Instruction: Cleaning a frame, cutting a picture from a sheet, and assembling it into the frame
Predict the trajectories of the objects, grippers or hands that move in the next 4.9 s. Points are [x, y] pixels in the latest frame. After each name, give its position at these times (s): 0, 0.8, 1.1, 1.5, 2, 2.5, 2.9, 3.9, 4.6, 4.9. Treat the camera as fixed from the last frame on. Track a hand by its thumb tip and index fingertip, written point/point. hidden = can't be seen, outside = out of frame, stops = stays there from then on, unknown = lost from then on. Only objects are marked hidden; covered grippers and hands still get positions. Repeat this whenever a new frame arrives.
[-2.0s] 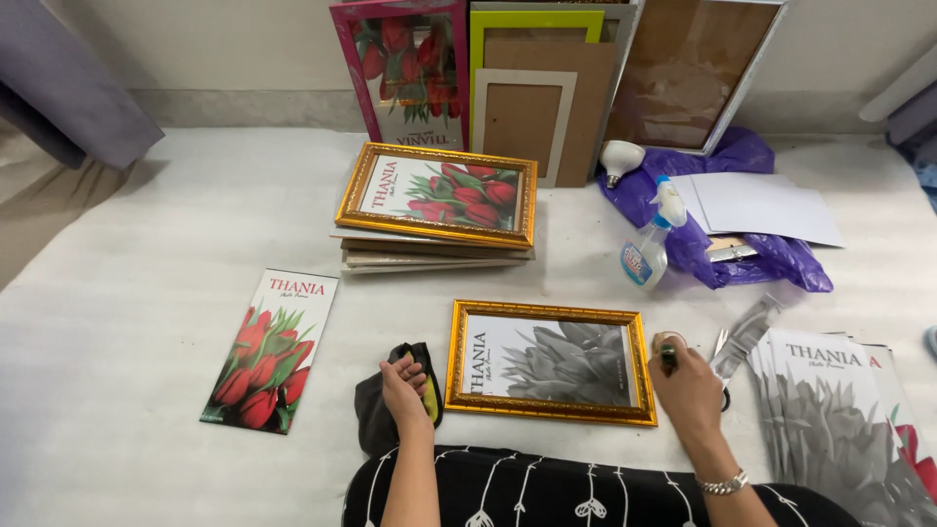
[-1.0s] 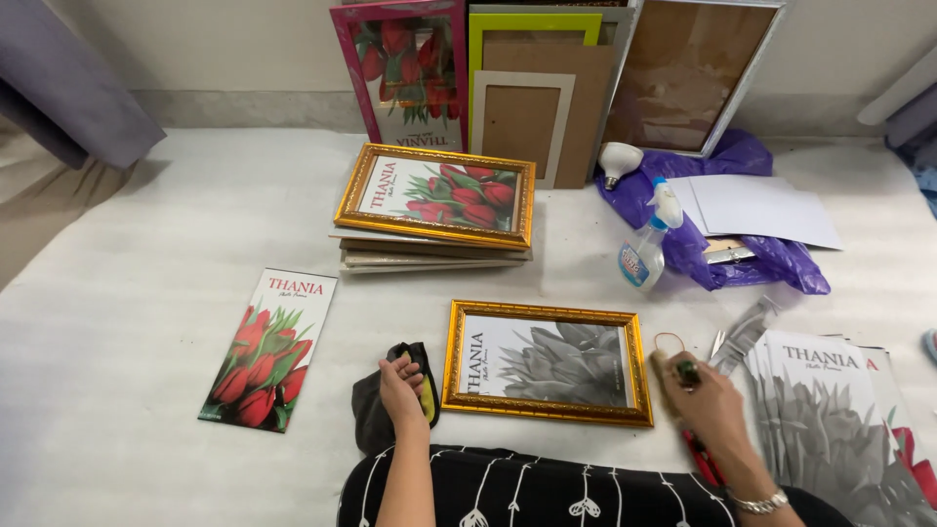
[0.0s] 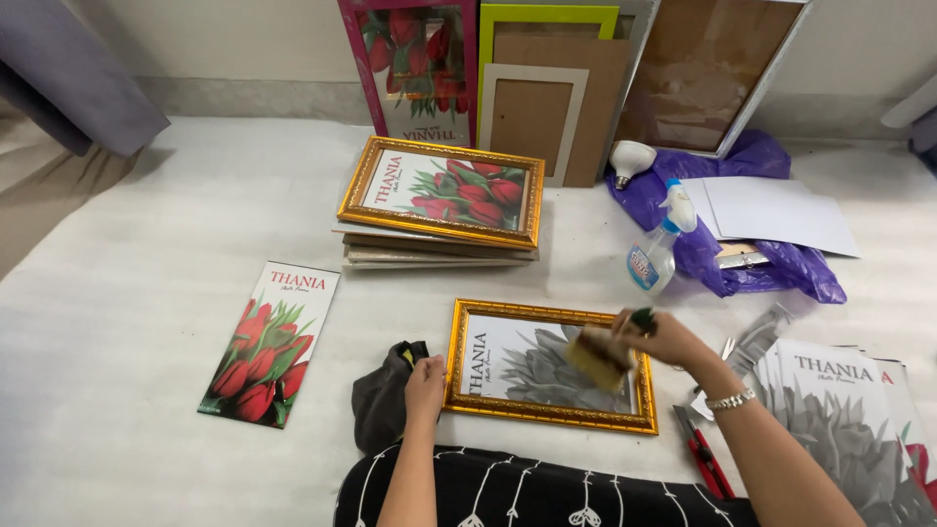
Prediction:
wide wooden paintbrush: [611, 350] [537, 329] [517, 334] [476, 372] [465, 368] [503, 324] [661, 338] [645, 384] [648, 399] [550, 384]
left hand: [437, 361]/[445, 367] [438, 359]/[446, 363] [436, 358]/[445, 359] [434, 356]/[443, 355] [418, 352]/[430, 351] [418, 349]/[429, 352] [421, 354]/[432, 354] [417, 355]/[429, 359] [417, 357]/[429, 358] [409, 354]/[425, 356]
right hand: [619, 341]/[620, 341] [543, 339]/[539, 327] [522, 331]/[527, 325] [480, 361]/[485, 354] [457, 356]/[475, 355] [519, 342]/[507, 330] [627, 338]/[618, 326] [632, 359]/[651, 356] [629, 390]/[639, 380] [534, 376]/[546, 368]

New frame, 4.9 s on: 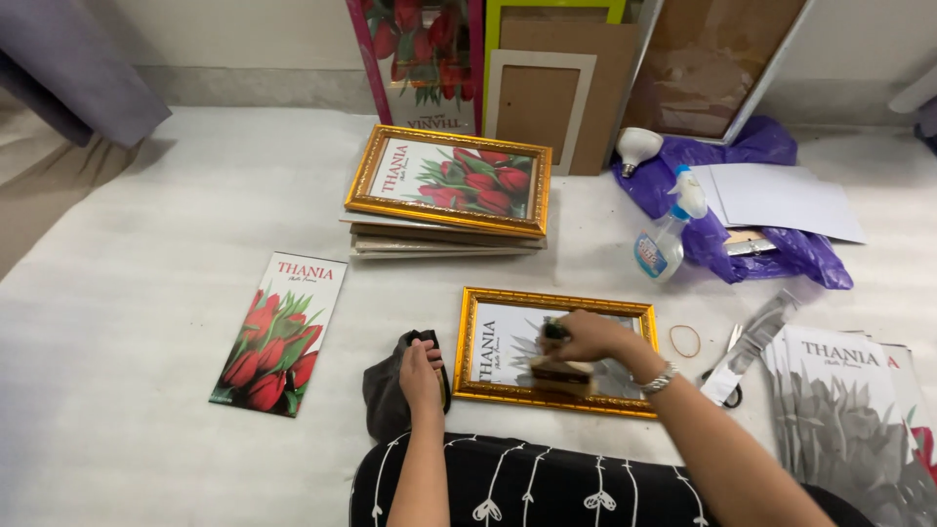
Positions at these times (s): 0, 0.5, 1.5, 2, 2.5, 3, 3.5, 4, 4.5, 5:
wide wooden paintbrush: [559, 369] [498, 370] [597, 296] [691, 349] stops
clear spray bottle with blue label: [666, 236] [666, 236] [666, 236] [666, 236] [666, 236] [679, 248] [678, 371] [655, 390] [693, 248] [676, 233]
left hand: [417, 342]/[432, 344] [410, 340]/[427, 340] [417, 340]/[431, 341] [421, 347]/[438, 350] [433, 345]/[449, 351] [446, 347]/[452, 353] [447, 353]/[452, 363] [445, 356]/[451, 362] [445, 351]/[451, 353] [446, 345]/[451, 347]
right hand: [542, 362]/[554, 353] [497, 338]/[503, 336] [605, 322]/[597, 302] [712, 379]/[681, 366] [678, 250]/[691, 234] [691, 224]/[709, 212] [640, 355]/[664, 350] [608, 359]/[619, 366] [697, 217]/[725, 205] [678, 206]/[694, 205]

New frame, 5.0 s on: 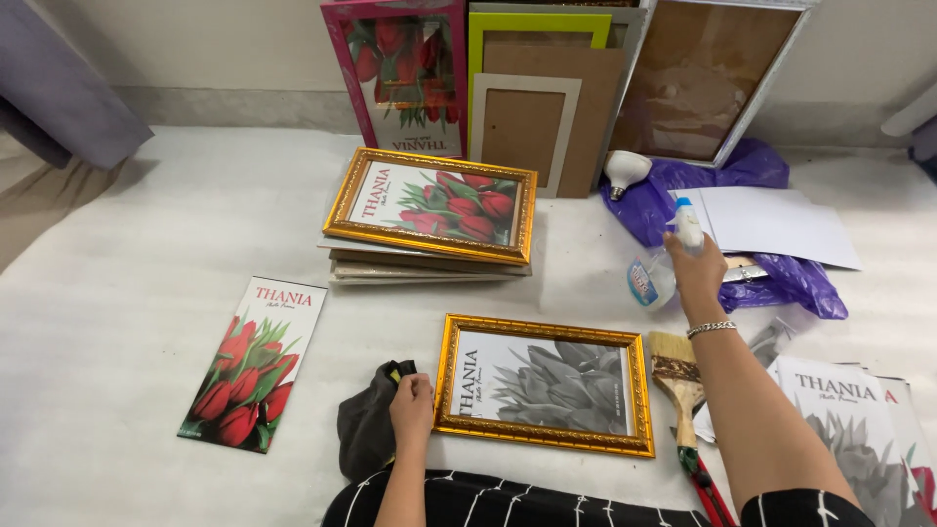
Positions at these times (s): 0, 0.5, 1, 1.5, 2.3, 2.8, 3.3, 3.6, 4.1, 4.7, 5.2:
dark gray and yellow cleaning cloth: [370, 420] [373, 420] [396, 389] [539, 407] [512, 406] [578, 415] [513, 400] [634, 395] [477, 381] [585, 377] [481, 372]
left hand: [424, 381]/[430, 382] [402, 382]/[395, 376] [390, 384]/[370, 384] [445, 391]/[445, 391] [442, 413]/[434, 390] [444, 409]/[435, 388] [435, 399]/[432, 390] [438, 396]/[431, 389] [438, 398]/[432, 389] [439, 398]/[432, 391] [432, 401]/[430, 392]
right hand: [667, 239]/[683, 237] [660, 253]/[685, 235] [573, 402]/[569, 388] [539, 412]/[540, 365] [512, 413]/[500, 400] [586, 427]/[560, 393] [507, 400]/[497, 390] [619, 392]/[626, 383] [467, 378]/[471, 370] [577, 382]/[579, 369] [465, 367]/[469, 354]

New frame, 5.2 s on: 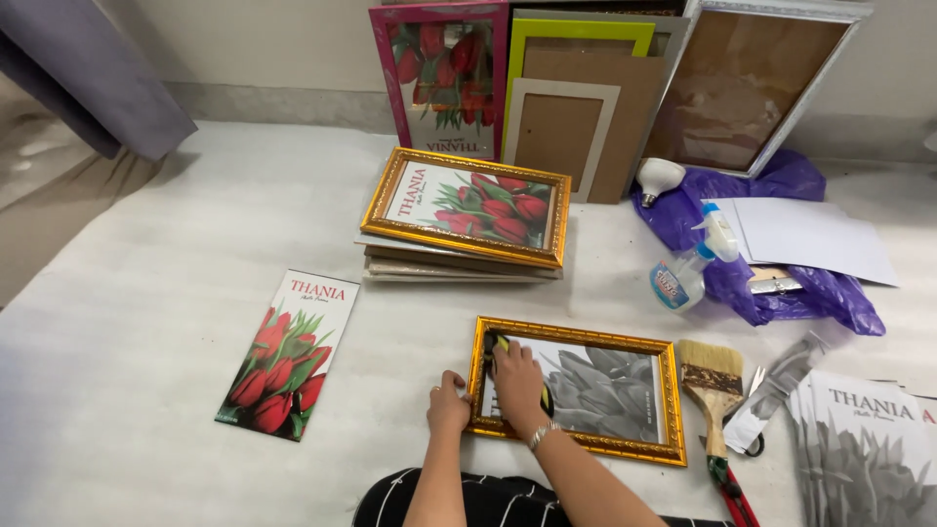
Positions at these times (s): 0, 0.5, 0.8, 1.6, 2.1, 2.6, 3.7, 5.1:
dark gray and yellow cleaning cloth: [512, 369] [615, 366] [665, 371] [561, 416] [596, 418] [576, 412] [526, 383] [528, 408]
right hand: [497, 364]/[501, 351] [601, 361]/[603, 350] [657, 359]/[670, 351] [544, 416]/[536, 402] [582, 417]/[570, 409] [564, 424]/[546, 408] [511, 387]/[499, 370] [504, 411]/[503, 394]

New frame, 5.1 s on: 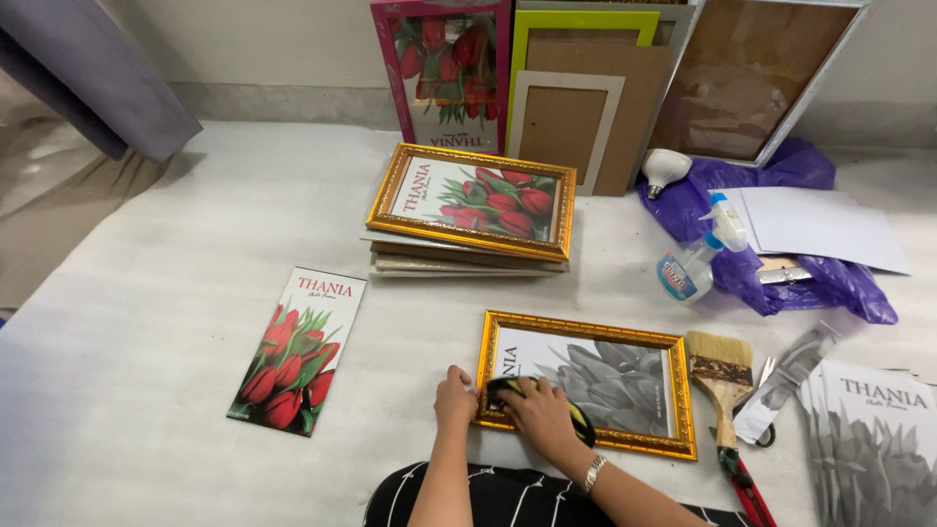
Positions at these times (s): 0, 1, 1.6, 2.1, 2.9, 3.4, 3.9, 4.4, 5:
dark gray and yellow cleaning cloth: [531, 403] [600, 364] [673, 373] [526, 353] [552, 358] [634, 372] [668, 422] [675, 388] [674, 392]
right hand: [507, 406]/[506, 389] [588, 357]/[585, 347] [652, 362]/[654, 354] [507, 347]/[507, 335] [538, 350]/[543, 340] [618, 366]/[622, 350] [658, 400]/[665, 401] [661, 367]/[669, 373] [657, 382]/[666, 382]

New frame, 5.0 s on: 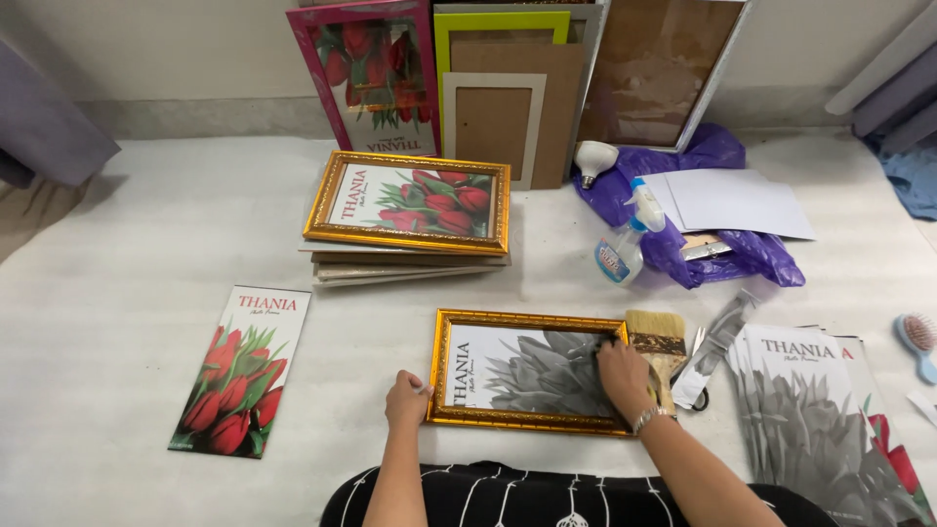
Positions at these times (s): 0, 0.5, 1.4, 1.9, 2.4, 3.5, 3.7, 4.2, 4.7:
dark gray and yellow cleaning cloth: [618, 365] [620, 400] [618, 386] [485, 378] [608, 376] [554, 384] [556, 386] [565, 384] [566, 385]
left hand: [430, 388]/[418, 386] [433, 389]/[421, 385] [431, 391]/[419, 388] [435, 391]/[422, 389] [433, 390]/[421, 387] [453, 378]/[456, 371] [451, 376]/[455, 377] [452, 369]/[448, 362] [463, 371]/[464, 370]
right hand: [602, 357]/[610, 356] [607, 406]/[601, 395] [604, 382]/[607, 373] [469, 377]/[471, 367] [603, 353]/[613, 348] [541, 367]/[538, 355] [545, 367]/[541, 356] [554, 365]/[552, 354] [553, 366]/[552, 355]

